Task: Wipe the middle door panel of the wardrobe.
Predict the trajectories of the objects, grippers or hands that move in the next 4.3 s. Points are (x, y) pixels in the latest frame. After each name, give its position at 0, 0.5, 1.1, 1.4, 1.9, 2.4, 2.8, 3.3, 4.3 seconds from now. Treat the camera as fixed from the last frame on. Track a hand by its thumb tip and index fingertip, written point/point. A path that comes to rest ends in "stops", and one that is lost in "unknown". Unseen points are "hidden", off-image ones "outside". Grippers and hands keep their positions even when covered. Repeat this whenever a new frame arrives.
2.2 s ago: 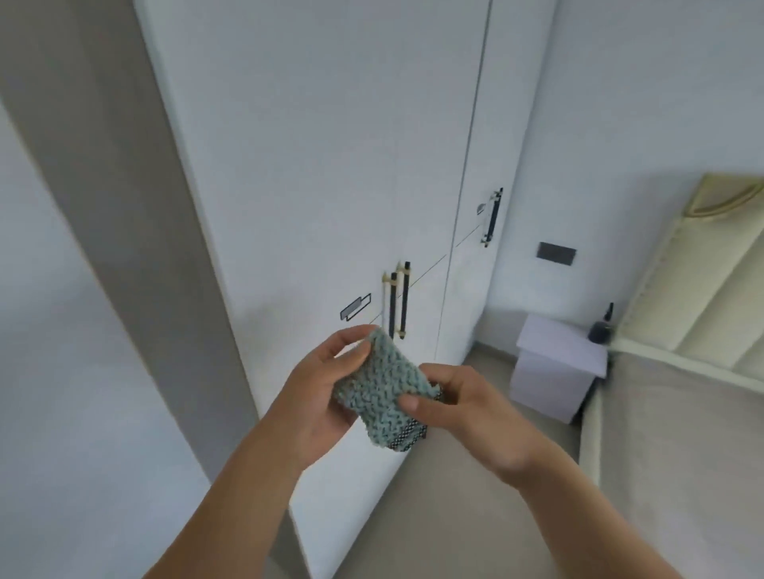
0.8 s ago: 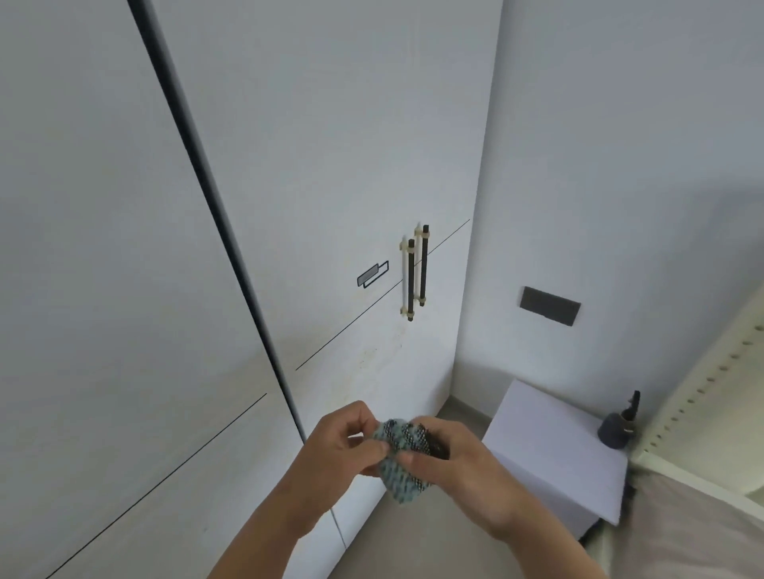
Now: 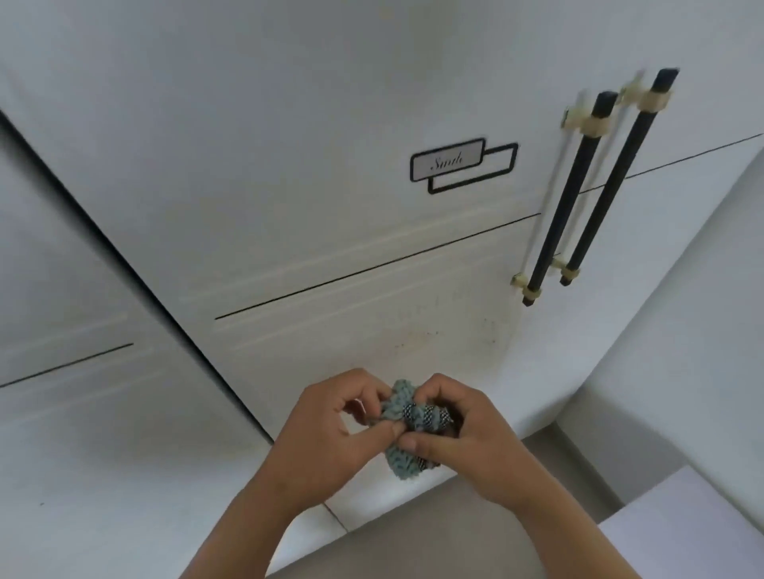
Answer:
teal knitted cleaning cloth: (413, 427) (414, 492) (454, 540) (544, 361) (515, 311) (493, 314) (488, 313) (487, 310) (440, 347)
left hand: (403, 425)/(377, 422) (412, 492)/(398, 492) (444, 543)/(437, 537) (382, 384)/(381, 349) (312, 323)/(307, 293) (228, 358)/(207, 326) (188, 407)/(128, 374) (180, 417)/(125, 385) (177, 419)/(125, 389)
right hand: (399, 441)/(418, 421) (410, 513)/(414, 472) (441, 539)/(454, 538) (537, 356)/(548, 356) (501, 329)/(511, 306) (488, 333)/(494, 308) (472, 333)/(482, 306) (480, 334)/(487, 292) (450, 351)/(437, 335)

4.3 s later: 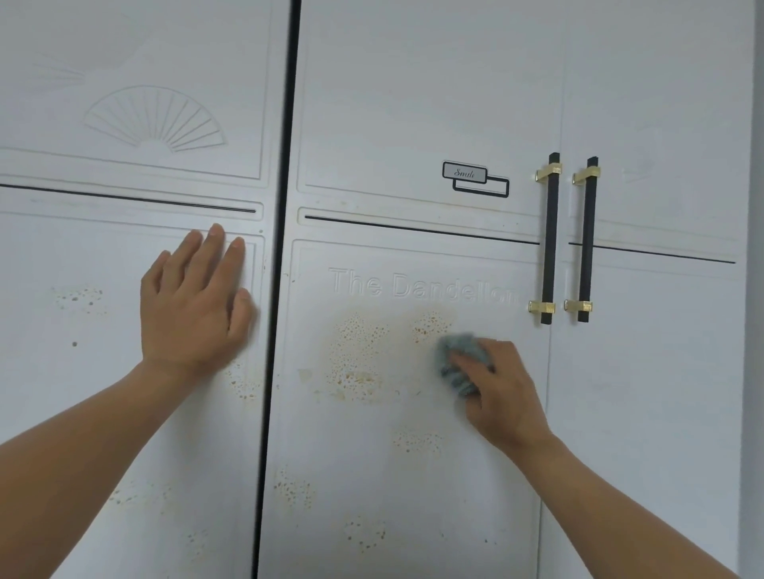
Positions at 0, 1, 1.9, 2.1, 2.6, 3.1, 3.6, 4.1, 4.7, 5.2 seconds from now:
teal knitted cleaning cloth: (462, 362) (489, 307) (521, 275) (466, 286) (407, 326) (397, 342) (482, 264) (370, 334) (371, 288) (317, 309)
right hand: (473, 373)/(459, 341) (483, 313)/(479, 289) (513, 286)/(509, 255) (461, 305)/(458, 269) (421, 335)/(400, 310) (414, 351)/(391, 325) (476, 289)/(485, 251) (384, 338)/(365, 315) (366, 304)/(357, 275) (333, 313)/(308, 296)

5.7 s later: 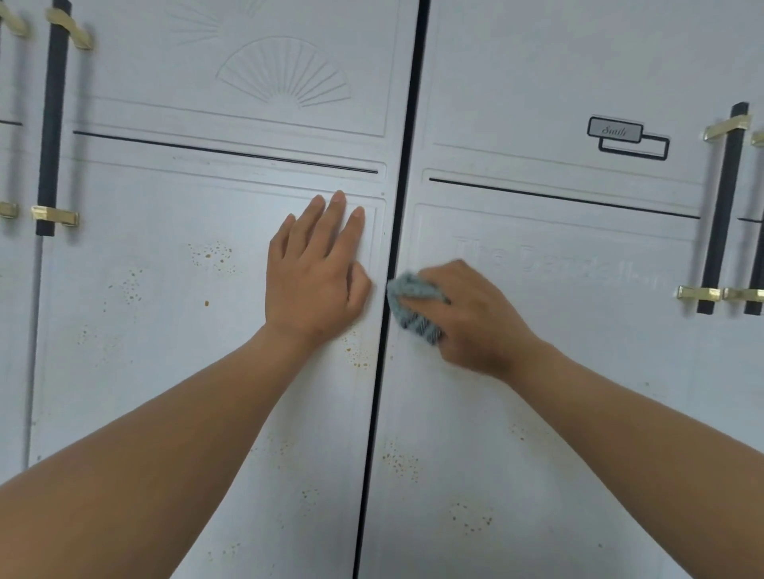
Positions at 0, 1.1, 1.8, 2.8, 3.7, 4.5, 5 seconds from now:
teal knitted cleaning cloth: (414, 304) (391, 430) (415, 369) (443, 381) (416, 444) (477, 388) (450, 435)
left hand: (349, 259)/(349, 207) (341, 313)/(330, 256) (349, 342)/(331, 285) (345, 341)/(331, 286) stops
right hand: (436, 312)/(410, 287) (402, 431)/(385, 414) (422, 386)/(405, 359) (460, 380)/(446, 362) (435, 452)/(408, 430) (492, 409)/(471, 374) (453, 447)/(439, 418)

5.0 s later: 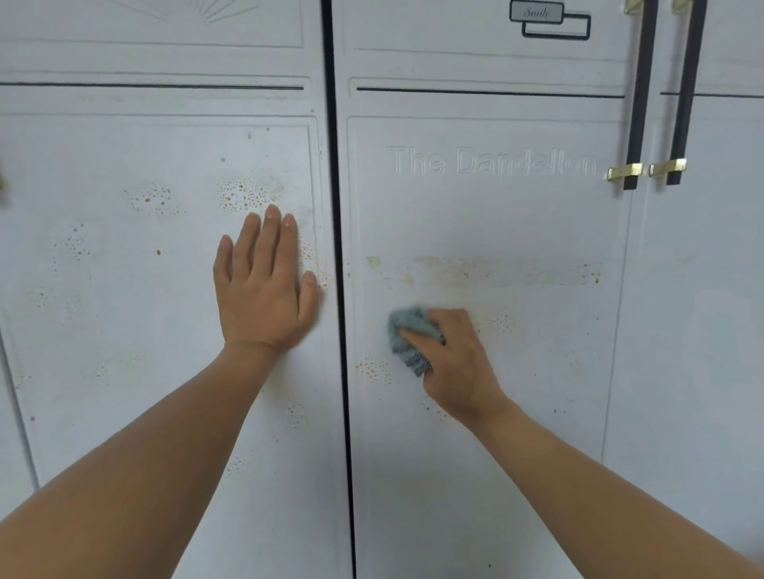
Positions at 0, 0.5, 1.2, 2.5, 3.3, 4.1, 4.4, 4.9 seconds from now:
teal knitted cleaning cloth: (413, 337) (491, 248) (472, 308) (533, 270) (492, 348) (540, 275) (613, 247) (581, 264)
right hand: (417, 346)/(402, 324) (494, 273)/(482, 244) (477, 333)/(465, 304) (517, 285)/(515, 265) (495, 360)/(481, 335) (538, 292)/(530, 269) (603, 270)/(609, 237) (573, 294)/(574, 251)

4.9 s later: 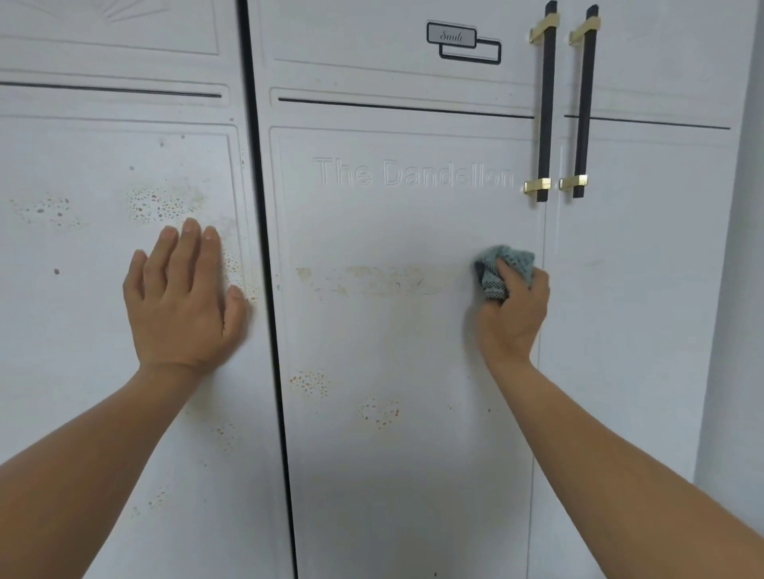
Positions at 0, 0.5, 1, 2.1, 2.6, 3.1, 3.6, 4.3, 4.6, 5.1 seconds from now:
teal knitted cleaning cloth: (504, 271) (544, 259) (545, 286) (527, 361) (522, 350) (500, 342) (441, 334) (355, 372) (338, 415) (324, 394)
right hand: (498, 299)/(498, 259) (537, 284)/(542, 252) (535, 312)/(538, 273) (525, 382)/(523, 353) (505, 376)/(518, 339) (481, 369)/(491, 330) (433, 360)/(431, 325) (370, 369)/(352, 359) (348, 409)/(336, 402) (327, 389)/(318, 381)

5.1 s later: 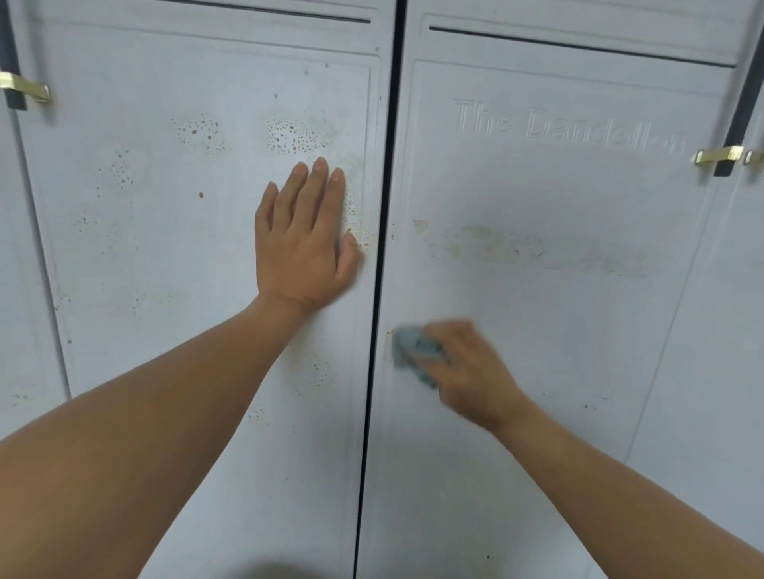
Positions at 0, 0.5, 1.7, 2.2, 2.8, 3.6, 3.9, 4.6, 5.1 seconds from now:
teal knitted cleaning cloth: (418, 352) (385, 371) (411, 371) (408, 432) (409, 424) (513, 339) (445, 432) (439, 434) (579, 360)
left hand: (340, 226)/(326, 167) (339, 228)/(325, 169) (344, 232)/(319, 171) (387, 305)/(355, 257) (382, 307)/(356, 258) (362, 367)/(308, 325) stops
right hand: (422, 348)/(413, 338) (392, 365)/(385, 347) (419, 365)/(407, 362) (417, 431)/(424, 435) (420, 418)/(421, 421) (533, 354)/(512, 323) (448, 431)/(455, 433) (446, 432)/(451, 436) (583, 362)/(573, 344)

